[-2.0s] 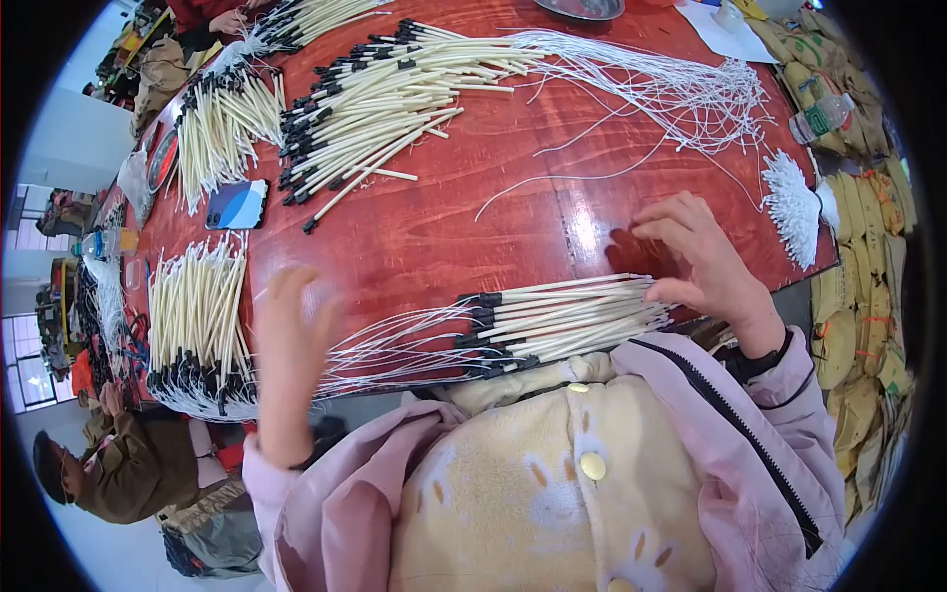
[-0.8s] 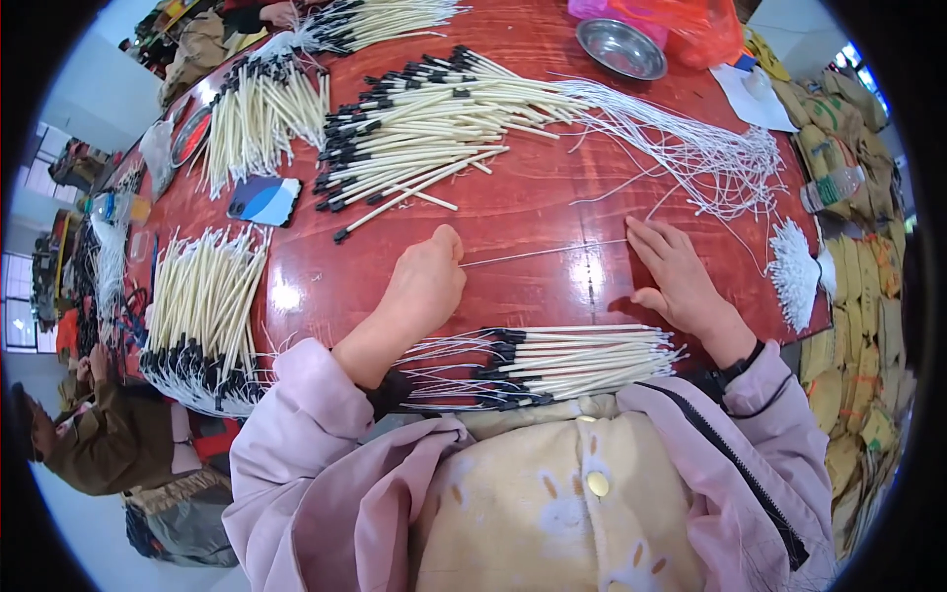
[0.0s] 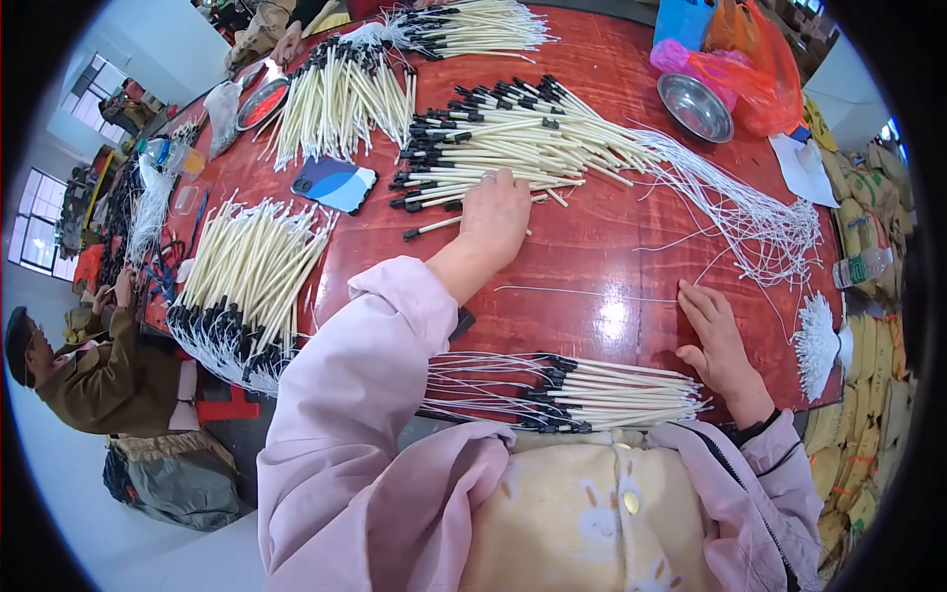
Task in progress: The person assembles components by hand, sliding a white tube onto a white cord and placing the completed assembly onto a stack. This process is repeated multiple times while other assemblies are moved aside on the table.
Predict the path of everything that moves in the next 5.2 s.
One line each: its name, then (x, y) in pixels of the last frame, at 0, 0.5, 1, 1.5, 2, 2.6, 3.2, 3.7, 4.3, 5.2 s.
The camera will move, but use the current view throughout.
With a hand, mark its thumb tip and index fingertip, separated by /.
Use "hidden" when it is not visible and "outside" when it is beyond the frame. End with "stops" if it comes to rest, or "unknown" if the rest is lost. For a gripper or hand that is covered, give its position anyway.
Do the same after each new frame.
cream tube with black tip: (476, 215) (409, 318) (427, 321) (453, 301) (576, 298) (576, 310) (635, 364) hidden hidden hidden
thin white cord: (636, 299) (634, 296) (637, 295) (640, 295) (653, 310) (616, 317) (520, 349) hidden hidden hidden
thin white cord: hidden hidden hidden hidden (715, 240) (715, 240) (715, 240) (690, 245) (670, 271) (640, 291)
left hand: (513, 203)/(511, 193) (439, 303)/(438, 298) (461, 304)/(457, 299) (483, 291)/(481, 289) (580, 327)/(580, 292) (518, 302)/(517, 287) (320, 331)/(312, 313) (639, 251)/(640, 237) (530, 317)/(534, 309) (508, 256)/(504, 240)
right hand: (673, 355)/(684, 293) (673, 350)/(684, 292) (666, 349)/(683, 291) (665, 354)/(684, 292) (657, 339)/(676, 274) (628, 320)/(631, 314) (683, 399)/(690, 360) (678, 356)/(693, 307) (664, 303)/(674, 248) (676, 339)/(682, 292)

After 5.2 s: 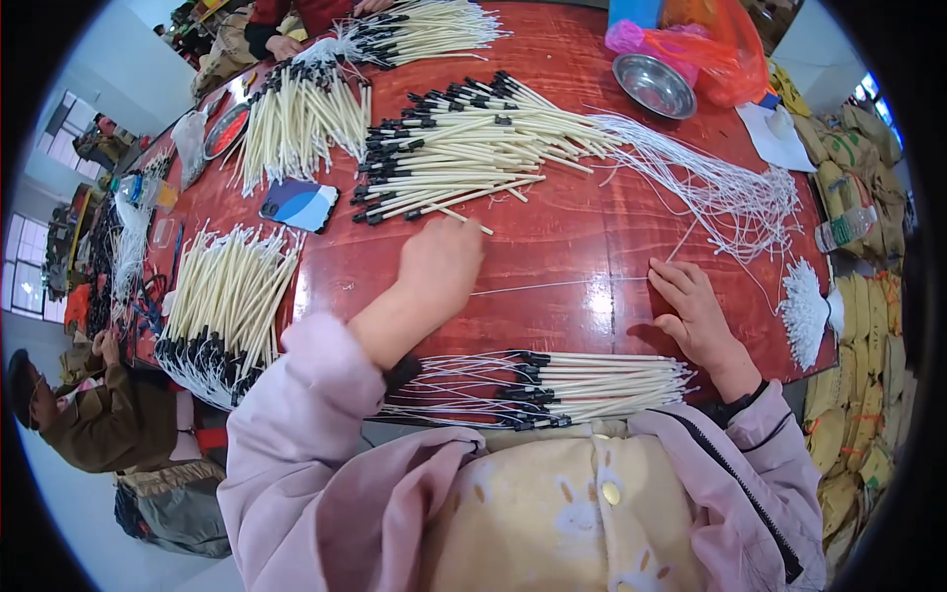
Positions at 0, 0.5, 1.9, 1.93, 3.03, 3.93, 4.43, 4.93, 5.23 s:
cream tube with black tip: hidden (486, 202) (386, 327) (391, 324) (521, 309) (520, 306) (518, 306) (510, 305) (499, 299)
thin white cord: (607, 280) (608, 279) (598, 277) (599, 278) (611, 290) (601, 268) (595, 255) (594, 248) (610, 272)
left hand: (471, 259)/(464, 243) (518, 197)/(519, 188) (416, 314)/(416, 310) (420, 311)/(420, 306) (504, 322)/(502, 294) (518, 311)/(527, 303) (575, 293)/(577, 279) (577, 282)/(577, 267) (559, 278)/(560, 266)
right hand: (651, 323)/(654, 274) (655, 313)/(653, 272) (648, 318)/(656, 270) (649, 318)/(656, 271) (615, 322)/(612, 271) (623, 320)/(617, 276) (626, 291)/(617, 245) (619, 269)/(597, 231) (628, 327)/(633, 260)

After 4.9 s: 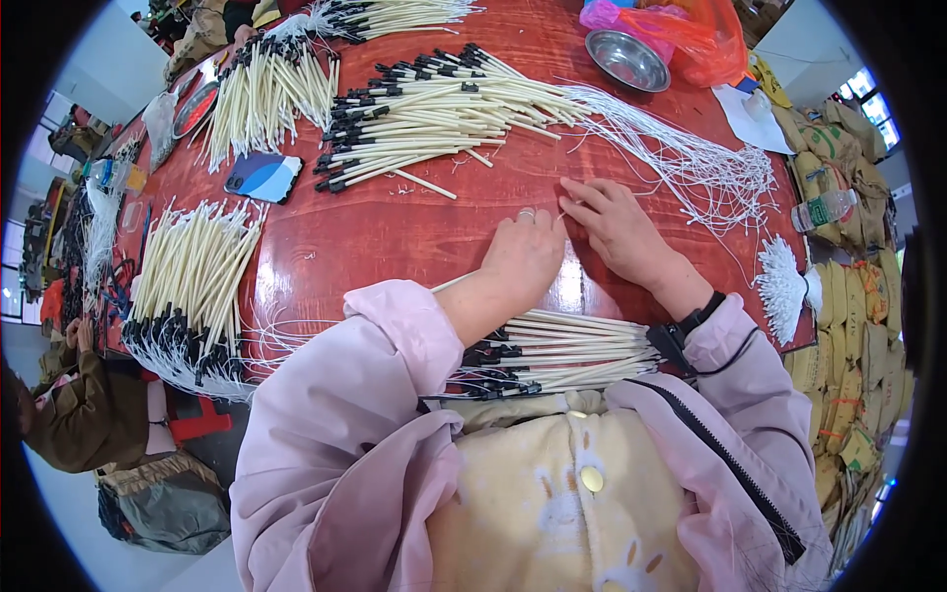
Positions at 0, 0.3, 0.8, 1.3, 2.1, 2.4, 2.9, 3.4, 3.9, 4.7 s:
cream tube with black tip: (476, 274) (465, 268) (445, 257) (483, 249) (521, 266) (560, 317) hidden hidden hidden hidden
thin white cord: (562, 216) (580, 239) (556, 246) (565, 246) (410, 269) (434, 304) hidden hidden hidden hidden
thin white cord: hidden hidden hidden hidden hidden (671, 244) (671, 244) (651, 264) (607, 266) (585, 242)
left hand: (545, 250)/(545, 235) (526, 246)/(527, 233) (508, 253)/(511, 240) (532, 262)/(529, 244) (240, 269)/(233, 275) (244, 339)/(228, 316) (543, 393)/(554, 314) (496, 399)/(512, 324) (558, 307)/(544, 272) (488, 273)/(492, 263)
right hand: (588, 237)/(566, 198) (599, 295)/(602, 227) (578, 315)/(580, 237) (569, 302)/(577, 223) (594, 269)/(601, 264) (621, 346)/(628, 321) (638, 300)/(635, 271) (664, 278)/(650, 265) (619, 264)/(627, 257) (610, 281)/(620, 226)

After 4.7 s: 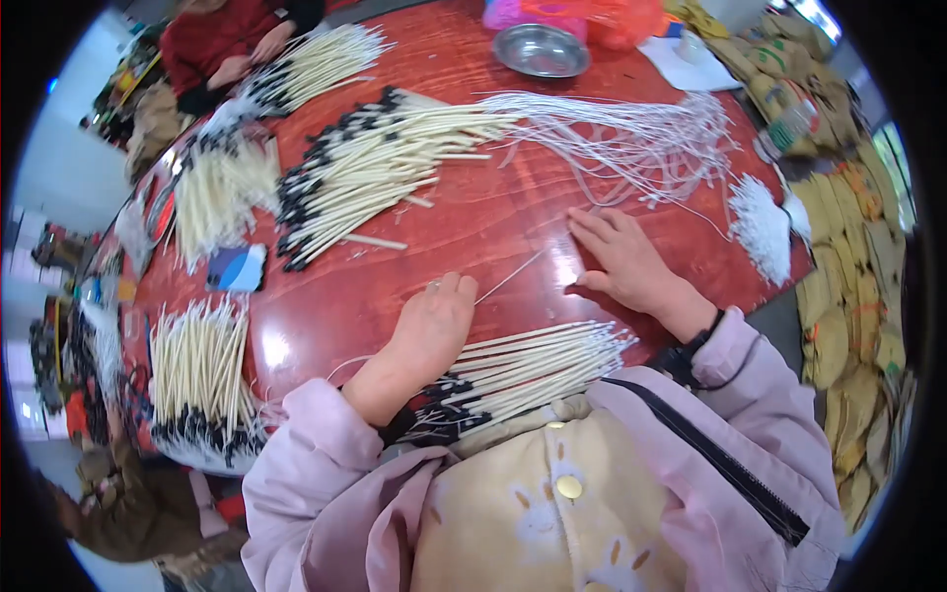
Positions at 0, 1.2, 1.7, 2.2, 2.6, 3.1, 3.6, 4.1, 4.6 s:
cream tube with black tip: hidden hidden (438, 145) (370, 253) (315, 354) (319, 349) stops
thin white cord: (545, 250) (539, 254) (548, 254) (539, 255) (520, 261) (521, 263) (523, 270) stops
left hand: (458, 306)/(459, 296) (412, 132)/(409, 131) (497, 126)/(495, 125) (395, 238)/(401, 225) (329, 345)/(331, 336) (335, 338)/(337, 331) stops

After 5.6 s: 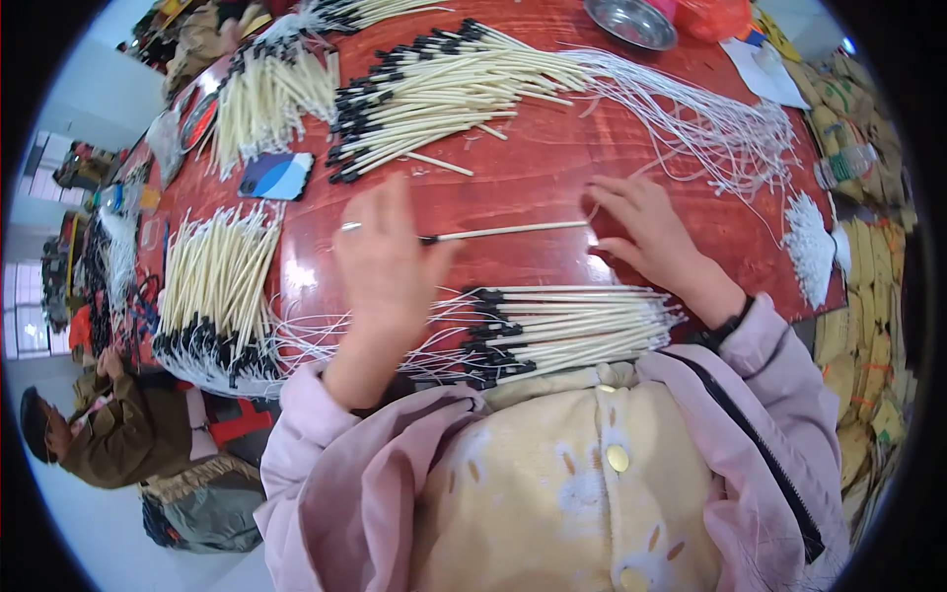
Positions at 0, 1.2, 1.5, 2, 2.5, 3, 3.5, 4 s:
cream tube with black tip: hidden hidden hidden hidden hidden hidden (444, 165) (353, 263)
thin white cord: hidden (697, 209) (684, 227) (633, 225) (586, 227) (576, 232) (582, 230) (570, 230)
left hand: (449, 238)/(421, 195) (540, 250)/(537, 223) (644, 218)/(644, 209) (536, 206)/(529, 202) (426, 249)/(416, 239) (474, 169)/(471, 155) (514, 164)/(526, 154) (420, 235)/(418, 231)
right hand: (600, 242)/(595, 190) (669, 266)/(680, 222) (657, 288)/(671, 243) (645, 280)/(651, 231) (638, 261)/(640, 215) (643, 254)/(642, 217) (643, 249)/(643, 216) (645, 243)/(643, 213)

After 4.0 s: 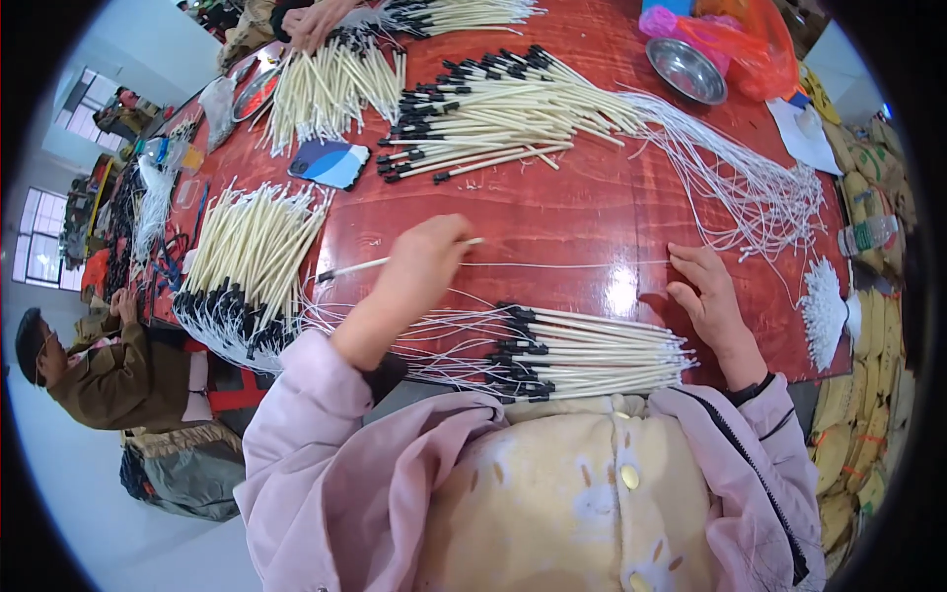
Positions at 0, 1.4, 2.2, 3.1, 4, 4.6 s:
cream tube with black tip: (400, 258) (384, 281) (422, 269) (521, 260) (493, 265) (583, 244)
thin white cord: (607, 265) (595, 274) (607, 271) (633, 234) (643, 266) (653, 252)
left hand: (469, 244)/(467, 240) (441, 266)/(443, 258) (484, 261)/(489, 252) (606, 269)/(609, 255) (557, 266)/(556, 254) (580, 233)/(583, 215)
right hand: (674, 289)/(677, 260) (673, 294)/(675, 260) (667, 299)/(672, 260) (642, 287)/(635, 243) (668, 328)/(684, 258) (663, 291)/(684, 225)

